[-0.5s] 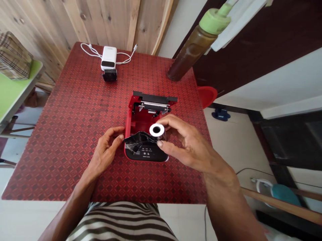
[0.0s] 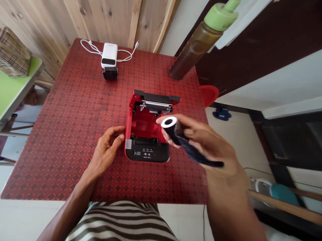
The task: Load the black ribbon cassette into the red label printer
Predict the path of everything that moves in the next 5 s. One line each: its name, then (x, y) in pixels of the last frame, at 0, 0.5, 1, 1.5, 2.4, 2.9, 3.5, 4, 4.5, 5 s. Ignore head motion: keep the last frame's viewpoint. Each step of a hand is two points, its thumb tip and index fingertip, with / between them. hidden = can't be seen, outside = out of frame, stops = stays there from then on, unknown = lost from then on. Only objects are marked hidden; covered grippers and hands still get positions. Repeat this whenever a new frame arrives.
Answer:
black ribbon roll with white core: (174, 131) (158, 132) (146, 130) (142, 130) (142, 131) (146, 130) (144, 130) (142, 130) (144, 130) (149, 129)
left hand: (126, 134)/(127, 130) (126, 134)/(127, 130) (125, 135)/(127, 131) (125, 135)/(127, 130) (125, 135)/(127, 131) (126, 133)/(126, 131) (127, 132)/(126, 132) (126, 133)/(127, 131) (125, 132)/(126, 130) (142, 138)/(142, 131)
right hand: (175, 128)/(158, 127) (155, 138)/(154, 127) (146, 131)/(140, 129) (145, 129)/(140, 129) (147, 138)/(140, 137) (153, 138)/(150, 148) (155, 128)/(153, 139) (155, 134)/(152, 145) (153, 132)/(152, 143) (159, 130)/(153, 137)

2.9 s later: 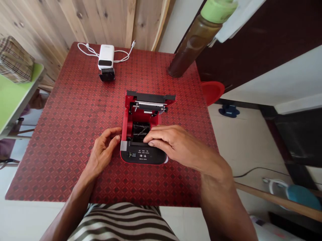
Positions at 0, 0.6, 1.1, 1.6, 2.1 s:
left hand: (122, 134)/(123, 132) (123, 134)/(124, 133) (122, 134)/(124, 132) (121, 133)/(123, 131) (137, 139)/(137, 132)
right hand: (148, 138)/(146, 149) (151, 128)/(148, 140) (152, 135)/(149, 145) (149, 133)/(149, 143) (155, 131)/(149, 138)

